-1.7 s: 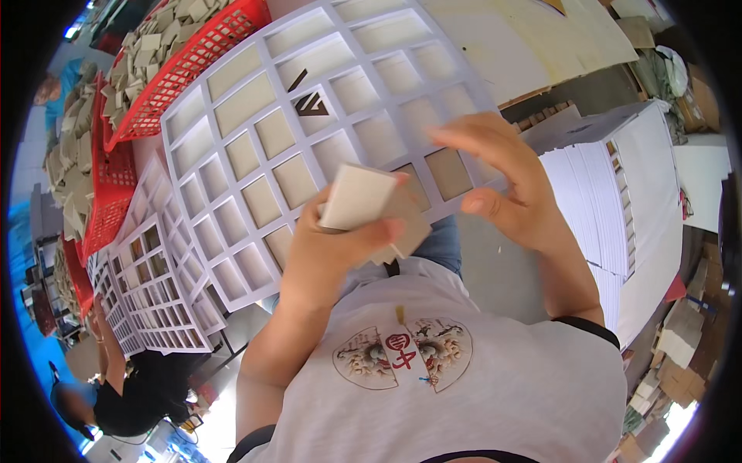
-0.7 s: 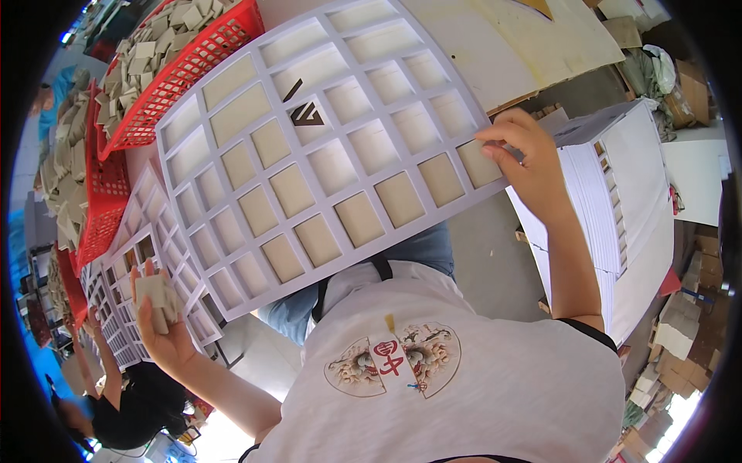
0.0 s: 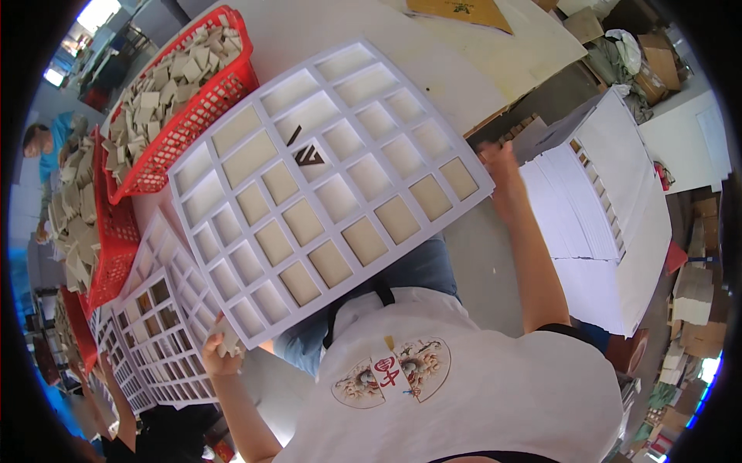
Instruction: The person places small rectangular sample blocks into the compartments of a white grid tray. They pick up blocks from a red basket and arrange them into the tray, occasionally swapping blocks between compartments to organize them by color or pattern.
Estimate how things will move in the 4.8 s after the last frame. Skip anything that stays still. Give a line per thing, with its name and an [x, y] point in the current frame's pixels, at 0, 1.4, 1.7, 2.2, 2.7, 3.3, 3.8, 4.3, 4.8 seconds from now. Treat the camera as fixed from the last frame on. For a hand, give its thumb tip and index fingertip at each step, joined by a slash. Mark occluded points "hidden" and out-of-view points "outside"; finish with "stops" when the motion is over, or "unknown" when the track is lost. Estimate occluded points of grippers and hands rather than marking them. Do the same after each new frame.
white grid tray with black logo: [325, 183] [472, 49] [448, 39] stops
white grid tray with brown compartments: [156, 336] [156, 336] [156, 336] [164, 352] [171, 328] [216, 291] [238, 290] [271, 221] [274, 205]
white grid tray with black logo: [168, 266] [168, 266] [168, 266] [168, 266] [198, 270] [257, 238] [253, 260] [280, 218] hidden
white grid tray with black logo: hidden hidden hidden [206, 334] [222, 310] [248, 292] [251, 295] [268, 246] hidden
handful of beige sample blocks: [227, 338] [445, 138] [292, 213] [220, 400] [239, 381] [222, 397] [219, 396] [230, 349] [282, 327]
left hand: [217, 332]/[227, 317] [446, 120]/[443, 114] [293, 204]/[286, 180] [207, 404]/[203, 390] [228, 383]/[225, 353] [222, 395]/[207, 368] [211, 393]/[210, 379] [220, 343]/[219, 323] [279, 316]/[280, 303]
right hand: [501, 149]/[478, 144] [551, 63]/[540, 59] [570, 78]/[567, 76] [223, 258]/[229, 240] [240, 243]/[243, 225] [356, 182]/[349, 183] [343, 221]/[341, 218] [402, 154]/[402, 149] [286, 299]/[273, 290]

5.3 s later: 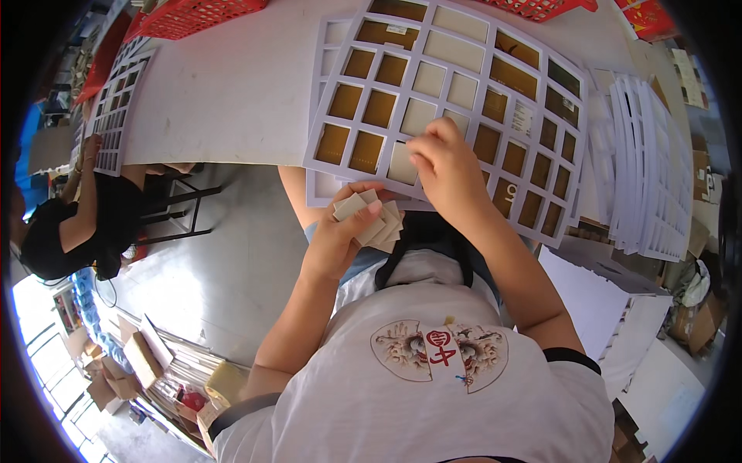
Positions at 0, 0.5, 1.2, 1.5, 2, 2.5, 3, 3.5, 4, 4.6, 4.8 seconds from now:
handful of beige sample blocks: [371, 220] [407, 244] [413, 233] [417, 224] [416, 222] [414, 223] [439, 243] [448, 244] [453, 262] [467, 241] [466, 239]
beige sample block: hidden [395, 225] [452, 168] [443, 167] [443, 167] [440, 170] stops
beige sample block: hidden hidden hidden hidden hidden hidden hidden hidden [465, 243] [496, 193] [492, 195]
left hand: [375, 202]/[380, 186] [413, 232]/[422, 211] [419, 220]/[426, 213] [420, 216]/[426, 208] [413, 208]/[424, 202] [413, 208]/[423, 199] [447, 219]/[456, 212] [456, 240]/[459, 215] [473, 259]/[470, 209] [471, 246]/[479, 214] [469, 244]/[472, 209]
right hand: [416, 160]/[414, 142] [412, 230]/[404, 209] [472, 164]/[473, 157] [456, 164]/[458, 155] [466, 163]/[467, 160] [455, 162]/[449, 152] [482, 195]/[478, 172] [481, 172]/[482, 168] [480, 252]/[481, 228] [513, 195]/[511, 178] [508, 203]/[506, 189]

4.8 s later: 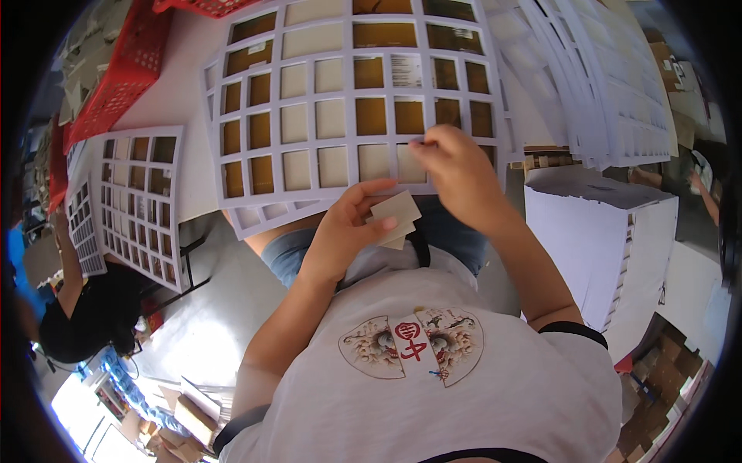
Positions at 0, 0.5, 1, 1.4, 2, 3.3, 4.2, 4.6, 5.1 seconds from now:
white grid tray with brown compartments: [349, 93] [349, 93] [349, 93] [349, 93] [349, 93] [350, 92] [592, 70] [604, 57] [604, 57]
handful of beige sample blocks: [394, 219] [400, 219] [413, 241] [417, 219] [433, 203] [202, 177] [427, 49] [205, 44] hidden
beige sample block: hidden [424, 200] [451, 158] [453, 163] [453, 161] [453, 161] [453, 161] hidden hidden
beige sample block: hidden hidden hidden hidden [449, 199] [483, 161] [483, 161] hidden hidden
left hand: [395, 224]/[393, 185] [401, 214]/[392, 181] [411, 240]/[421, 211] [414, 218]/[416, 188] [425, 206]/[424, 181] [213, 161]/[215, 150] [463, 48]/[462, 42] [204, 42]/[203, 29] outside
right hand: [429, 164]/[419, 151] [434, 202]/[423, 181] [471, 150]/[454, 137] [467, 162]/[451, 150] [458, 211]/[454, 195] [474, 195]/[488, 149] [680, 145]/[679, 141] outside outside

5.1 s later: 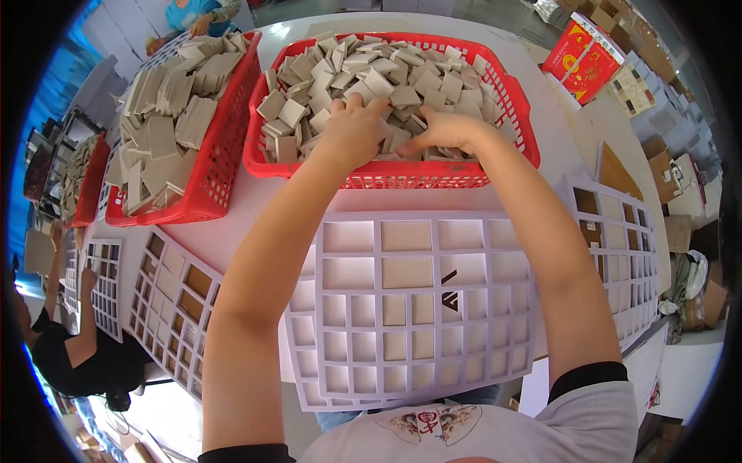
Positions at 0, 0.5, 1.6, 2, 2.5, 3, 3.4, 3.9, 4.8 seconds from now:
handful of beige sample blocks: [397, 133] [395, 128] [446, 98] [439, 103] [374, 352] [349, 432] [357, 419] [387, 432] [401, 415]
beige sample block: hidden hidden hidden hidden [411, 351] [396, 368] [396, 372] stops
beige sample block: hidden hidden hidden hidden hidden hidden hidden [409, 397] [424, 374]
left hand: [371, 143]/[379, 106] [368, 138]/[371, 98] [435, 85]/[432, 89] [397, 84]/[421, 92] [376, 353]/[377, 314] [352, 448]/[359, 405] [358, 432]/[364, 390] [382, 453]/[403, 409] [404, 427]/[413, 390]
right hand: [402, 157]/[418, 116] [418, 140]/[414, 101] [483, 73]/[490, 72] [480, 83]/[479, 73] [393, 352]/[385, 335] [404, 369]/[398, 356] [405, 371]/[401, 366] [421, 390]/[417, 383] [425, 416]/[425, 407]

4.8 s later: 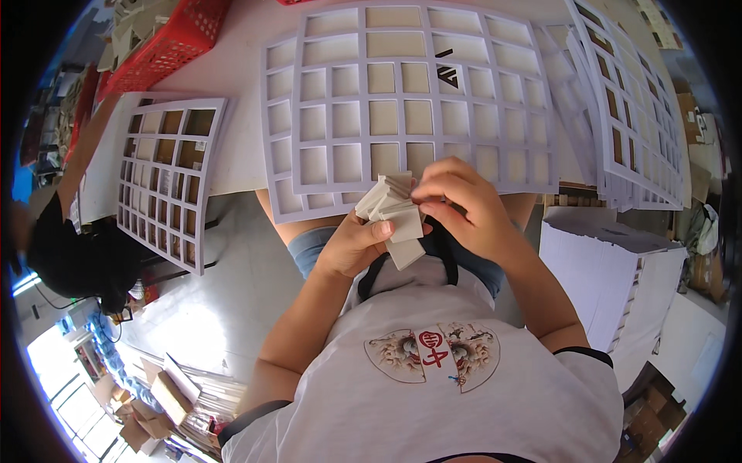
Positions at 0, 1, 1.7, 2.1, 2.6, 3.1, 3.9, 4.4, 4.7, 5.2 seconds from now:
handful of beige sample blocks: [392, 216] [409, 217] [427, 213] [434, 211] [434, 205] [439, 211] [448, 212] [447, 209] [450, 203] [439, 199]
beige sample block: hidden hidden [441, 202] [487, 158] [485, 161] [489, 167] stops
beige sample block: hidden hidden hidden hidden hidden hidden hidden hidden [459, 232] [532, 174]
left hand: [394, 225]/[409, 189] [410, 213]/[420, 188] [423, 205]/[440, 190] [438, 203]/[443, 183] [438, 199]/[444, 180] [444, 205]/[451, 190] [460, 198]/[463, 187] [449, 185]/[464, 182] [459, 201]/[461, 193] [448, 191]/[448, 180]
right hand: [424, 210]/[423, 192] [476, 145]/[477, 137] [453, 205]/[460, 192] [500, 151]/[501, 144] [496, 164]/[496, 150] [492, 195]/[488, 169] [525, 163]/[523, 153] [476, 250]/[481, 228] [487, 235]/[491, 219] [543, 176]/[541, 162]

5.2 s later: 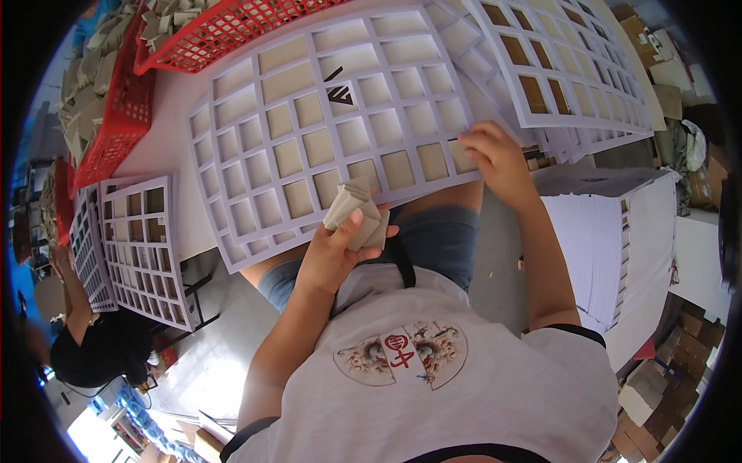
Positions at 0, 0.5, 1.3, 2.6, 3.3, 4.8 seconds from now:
white grid tray with black logo: [322, 120] [326, 121] [502, 16] [532, 29] stops
handful of beige sample blocks: [357, 215] [185, 226] [264, 199] [278, 258] [302, 242] [334, 252]
beige sample block: hidden hidden hidden hidden [307, 224] [294, 213]
left hand: [356, 207]/[367, 192] [204, 221]/[203, 213] [245, 203]/[282, 158] [288, 263]/[293, 242] [309, 252]/[322, 229] [318, 234]/[340, 212]
right hand: [471, 154]/[465, 141] [473, 153]/[483, 128] [674, 133]/[667, 109] [343, 173]/[338, 172] [322, 227]/[316, 218] [343, 226]/[339, 224]

